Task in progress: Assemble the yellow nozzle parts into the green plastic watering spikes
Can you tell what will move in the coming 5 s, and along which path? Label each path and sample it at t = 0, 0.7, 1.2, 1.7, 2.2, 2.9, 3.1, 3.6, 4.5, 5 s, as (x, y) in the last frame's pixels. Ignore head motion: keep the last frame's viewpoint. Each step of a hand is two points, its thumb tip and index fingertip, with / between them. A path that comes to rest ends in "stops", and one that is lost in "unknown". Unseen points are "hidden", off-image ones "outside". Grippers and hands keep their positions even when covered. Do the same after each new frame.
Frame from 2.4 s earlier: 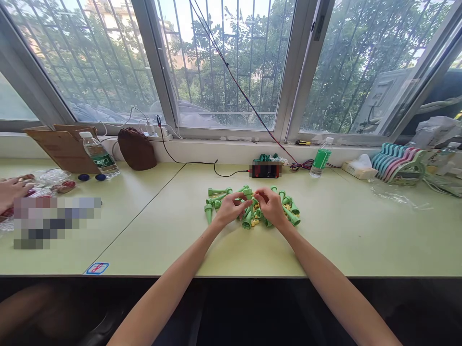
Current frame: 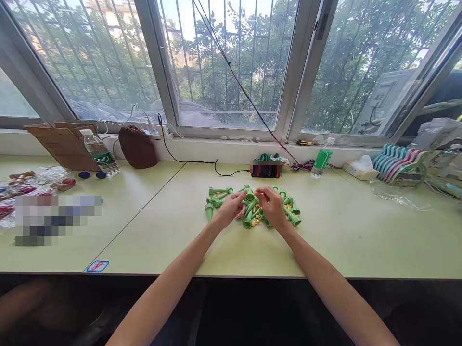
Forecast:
left hand: (248, 191)/(248, 200) (252, 197)/(249, 189) (249, 191)/(247, 192) (246, 187)/(246, 211) (246, 189)/(250, 212) (249, 193)/(252, 204) (251, 195)/(252, 203) (254, 200)/(250, 196) (245, 189)/(245, 196) (245, 188)/(249, 205)

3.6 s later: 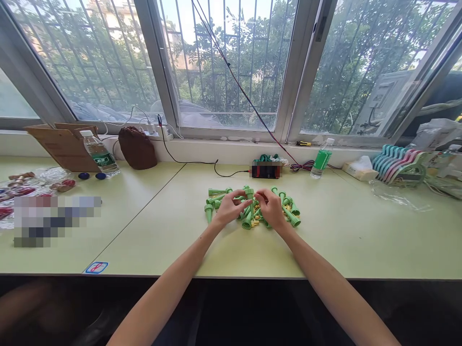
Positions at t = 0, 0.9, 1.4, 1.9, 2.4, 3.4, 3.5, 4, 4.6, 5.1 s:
left hand: (254, 201)/(249, 197) (245, 190)/(244, 196) (245, 188)/(249, 206) (244, 187)/(249, 205) (242, 186)/(248, 207) (245, 189)/(251, 207) (245, 190)/(250, 205) (250, 196)/(252, 201) (246, 190)/(246, 202) (243, 188)/(246, 213)

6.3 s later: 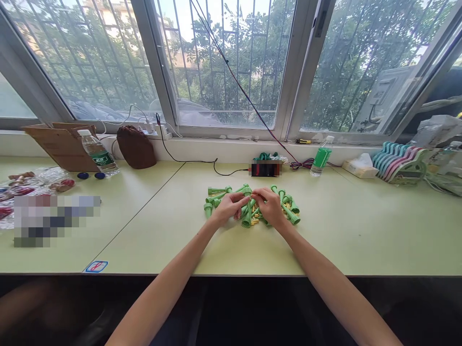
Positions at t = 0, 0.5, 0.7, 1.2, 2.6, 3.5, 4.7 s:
green plastic watering spike: (245, 195) (247, 190) (250, 193) (244, 193) (249, 189) (249, 188) (252, 204)
left hand: (251, 198)/(247, 205) (251, 195)/(249, 201) (246, 188)/(248, 207) (239, 183)/(247, 208) (253, 200)/(254, 192) (251, 199)/(252, 190) (249, 196)/(250, 212)

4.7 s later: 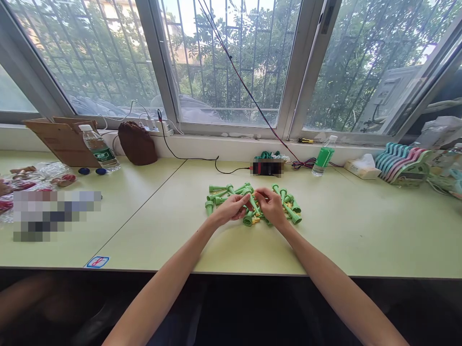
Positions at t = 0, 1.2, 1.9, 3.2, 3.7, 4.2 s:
green plastic watering spike: (253, 203) (246, 193) (247, 191) (247, 202) stops
left hand: (251, 194)/(251, 210) (254, 198)/(249, 206) (253, 196)/(249, 204) (252, 192)/(251, 202) (253, 196)/(250, 205) (253, 192)/(249, 199)
right hand: (256, 193)/(253, 195) (254, 194)/(253, 197) (254, 194)/(253, 196) (252, 194)/(255, 199) (252, 193)/(254, 205) (252, 193)/(255, 205)

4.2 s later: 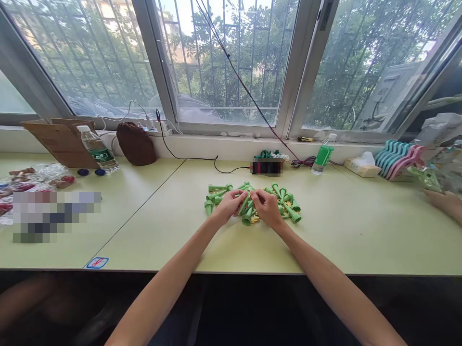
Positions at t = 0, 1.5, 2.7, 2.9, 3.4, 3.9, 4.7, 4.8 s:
left hand: (252, 191)/(249, 198) (246, 200)/(245, 191) (246, 195)/(245, 196) (246, 195)/(245, 196) (247, 194)/(246, 194) (252, 196)/(252, 199) (248, 195)/(250, 198) (246, 193)/(247, 196)
right hand: (251, 192)/(255, 204) (260, 190)/(259, 193) (260, 200)/(261, 200) (261, 199)/(261, 200) (261, 187)/(261, 192) (256, 189)/(255, 194) stops

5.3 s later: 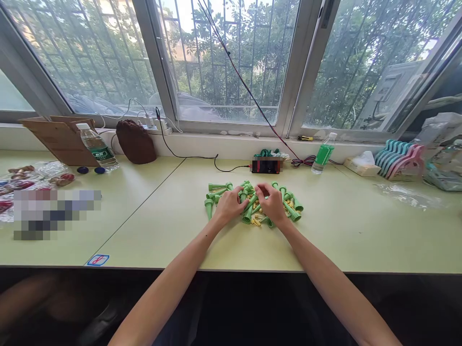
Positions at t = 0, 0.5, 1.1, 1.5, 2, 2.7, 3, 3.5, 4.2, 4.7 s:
green plastic watering spike: (242, 196) (242, 191) (241, 187) stops
left hand: (248, 200)/(245, 190) (245, 195)/(243, 185) (246, 190)/(242, 181) (246, 190)/(243, 181) (249, 192)/(246, 183) stops

